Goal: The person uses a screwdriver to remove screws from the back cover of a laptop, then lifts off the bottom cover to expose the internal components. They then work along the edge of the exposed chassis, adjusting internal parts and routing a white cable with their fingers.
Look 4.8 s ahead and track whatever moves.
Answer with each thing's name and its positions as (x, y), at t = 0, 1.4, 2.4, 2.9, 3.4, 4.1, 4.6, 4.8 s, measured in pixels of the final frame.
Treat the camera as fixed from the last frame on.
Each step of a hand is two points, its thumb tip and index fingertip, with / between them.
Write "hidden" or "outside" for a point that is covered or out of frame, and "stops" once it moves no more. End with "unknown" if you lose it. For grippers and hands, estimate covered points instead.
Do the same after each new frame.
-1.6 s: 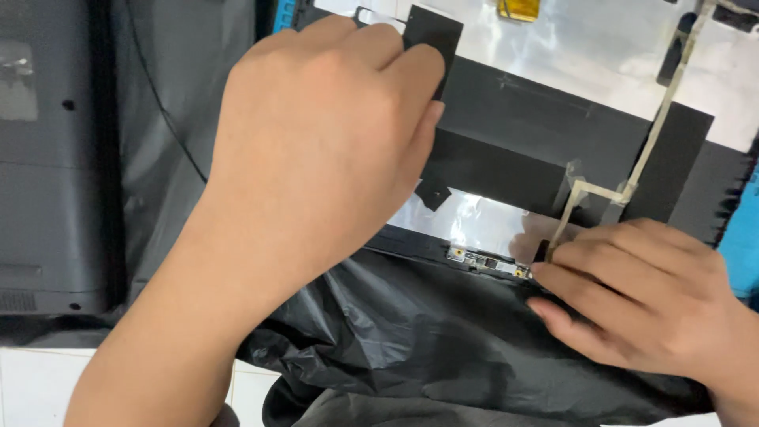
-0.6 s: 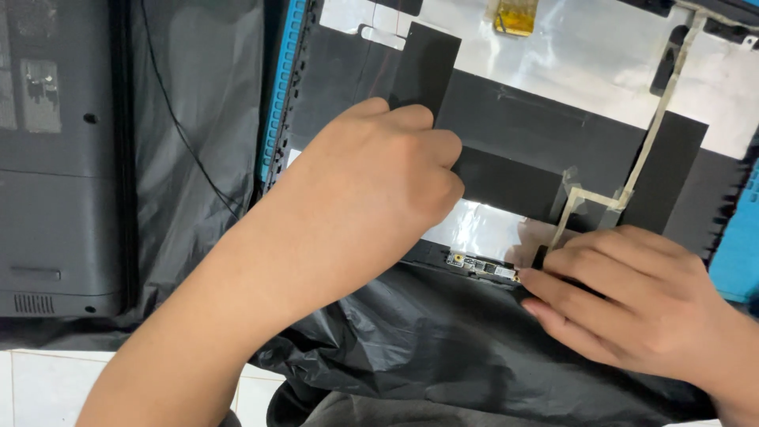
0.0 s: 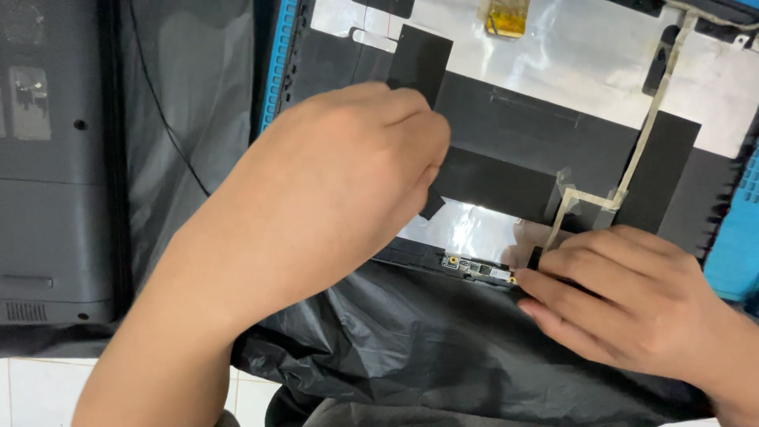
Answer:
right hand: (529, 304)/(527, 274) (546, 300)/(539, 272) (610, 307)/(623, 282) (598, 298)/(602, 280) (598, 300)/(595, 276) (599, 286)/(603, 265) (606, 286)/(608, 266) (599, 294)/(601, 274)

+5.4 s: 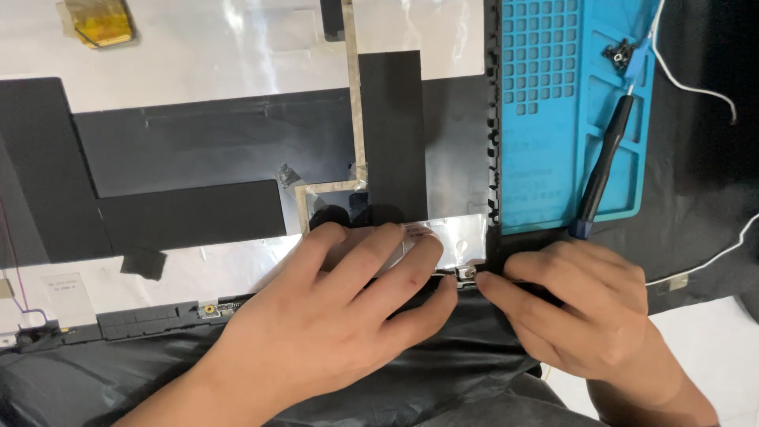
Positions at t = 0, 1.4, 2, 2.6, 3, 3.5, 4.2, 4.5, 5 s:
thin white cable: (738, 242) (726, 251) (731, 242) (735, 233) (742, 233) (738, 241) (727, 232) (741, 213) outside
left hand: (404, 311)/(438, 276) (424, 356)/(447, 309) (378, 220)/(390, 194) (440, 367)/(460, 323) (448, 320)/(475, 272) (446, 320)/(478, 273) (431, 301)/(480, 263) (436, 296)/(484, 263) (440, 298)/(486, 262)
right hand: (501, 296)/(486, 275) (498, 298)/(499, 275) (506, 298)/(507, 274) (504, 288)/(507, 266) (529, 286)/(524, 267) (510, 275)/(519, 267) (537, 272)/(518, 249) (535, 268)/(520, 249) (514, 270)/(540, 253)

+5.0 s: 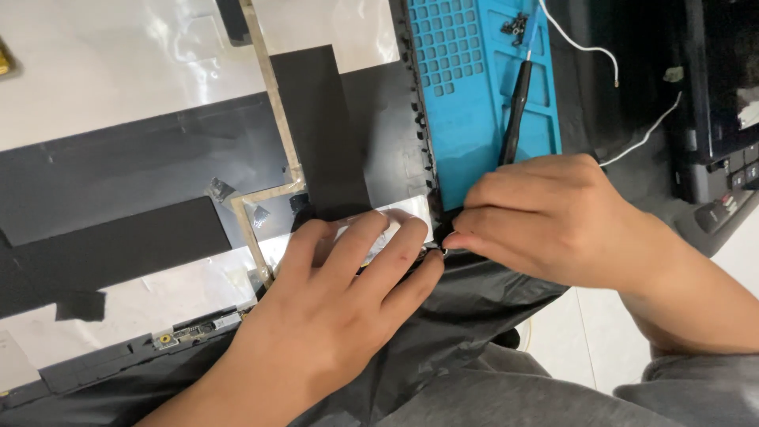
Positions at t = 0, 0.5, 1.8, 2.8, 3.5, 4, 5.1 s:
thin white cable: (645, 139) (663, 149) (666, 141) (650, 141) (664, 139) (671, 138) (659, 130)
left hand: (386, 293)/(421, 247) (384, 290)/(422, 249) (395, 297)/(433, 245) (399, 293)/(428, 248) (399, 293)/(435, 247) (401, 296)/(436, 244) (404, 297)/(437, 249)
right hand: (451, 247)/(469, 224) (465, 235)/(469, 222) (471, 238)/(470, 225) (479, 237)/(466, 230) (468, 239)/(488, 227) (477, 239)/(481, 228) (477, 243)/(480, 227)

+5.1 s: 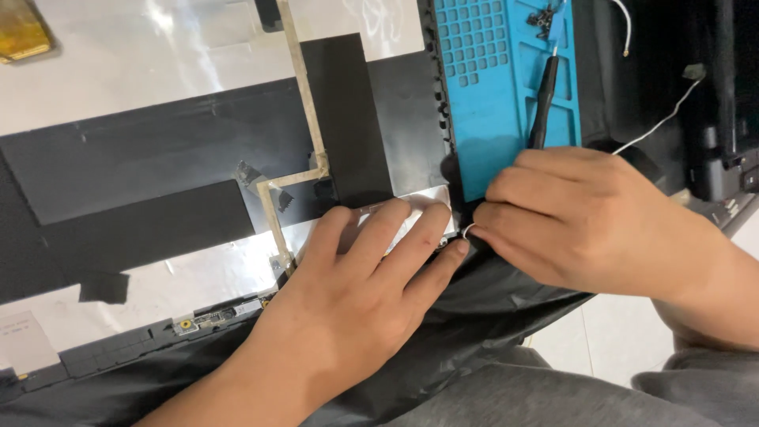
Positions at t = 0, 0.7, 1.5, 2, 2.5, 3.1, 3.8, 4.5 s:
thin white cable: (672, 115) (684, 123) (660, 126) (656, 123) (676, 137) (671, 144) (696, 143) (687, 142)
right hand: (488, 233)/(491, 217) (503, 241)/(483, 218) (494, 247)/(478, 235) (492, 253)/(472, 245) (488, 238)/(481, 228) (487, 235)/(495, 225) (497, 240)/(491, 226) (491, 237)/(497, 229)

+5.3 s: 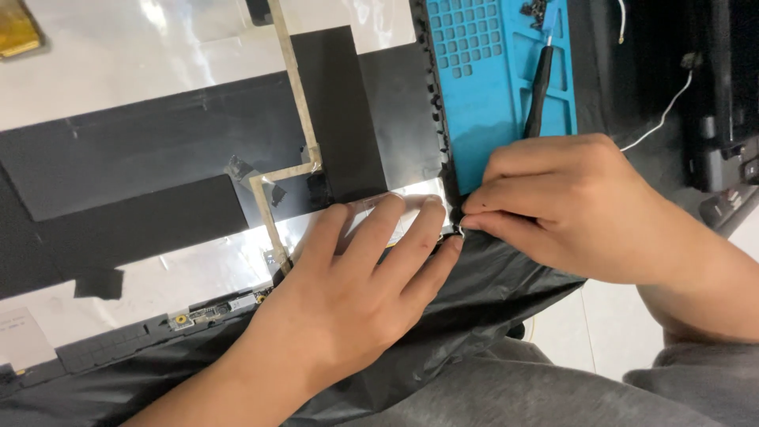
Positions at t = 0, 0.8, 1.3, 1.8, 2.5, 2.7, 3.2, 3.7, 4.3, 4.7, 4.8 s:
thin white cable: (661, 122) (649, 104) (657, 100) (646, 101) (658, 99) (652, 99) (631, 85) stops
left hand: (411, 283)/(440, 230) (417, 282)/(447, 229) (435, 318)/(445, 233) (436, 315)/(448, 233) (424, 306)/(439, 240) (424, 290)/(440, 241) (436, 290)/(441, 244) (424, 293)/(438, 246) (432, 310)/(434, 233) stops
right hand: (472, 225)/(479, 210) (473, 230)/(481, 211) (479, 230)/(468, 208) (471, 216)/(485, 205) (479, 208)/(487, 195) (471, 212)/(478, 197) (471, 237)/(473, 209) (471, 240)/(473, 214) (463, 211)/(469, 197) (458, 211)/(459, 195) (457, 208)/(461, 192)

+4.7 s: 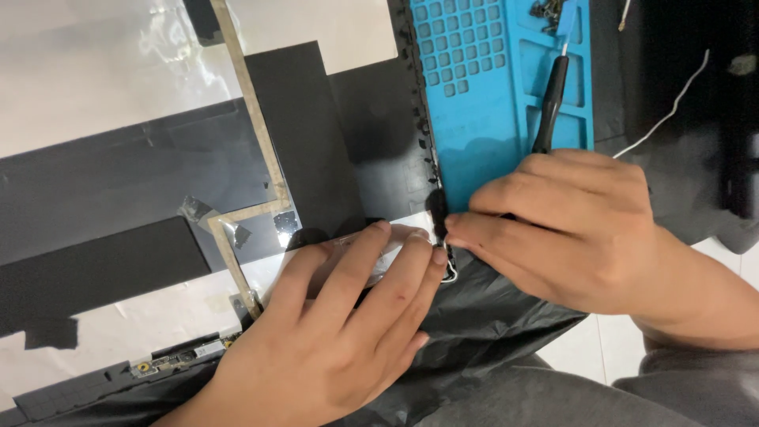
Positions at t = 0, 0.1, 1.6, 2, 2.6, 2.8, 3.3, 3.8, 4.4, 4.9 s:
thin white cable: (672, 111) (677, 112) (691, 92) (697, 65) (665, 15) (672, 10) (688, 1) outside outside outside
left hand: (422, 340)/(427, 256) (422, 340)/(427, 255) (439, 350)/(445, 256) (439, 349)/(446, 253) (445, 355)/(453, 256) (445, 353)/(451, 256) (449, 353)/(455, 256) (452, 387)/(450, 269) (446, 288)/(444, 204) (454, 286)/(447, 201)
right hand: (459, 236)/(461, 221) (457, 232)/(463, 217) (474, 197)/(479, 176) (469, 198)/(479, 180) (464, 178)/(477, 149) (467, 169)/(473, 147) (462, 148)/(470, 130) (463, 132)/(469, 118) (459, 131)/(458, 112) (455, 113)/(465, 92)

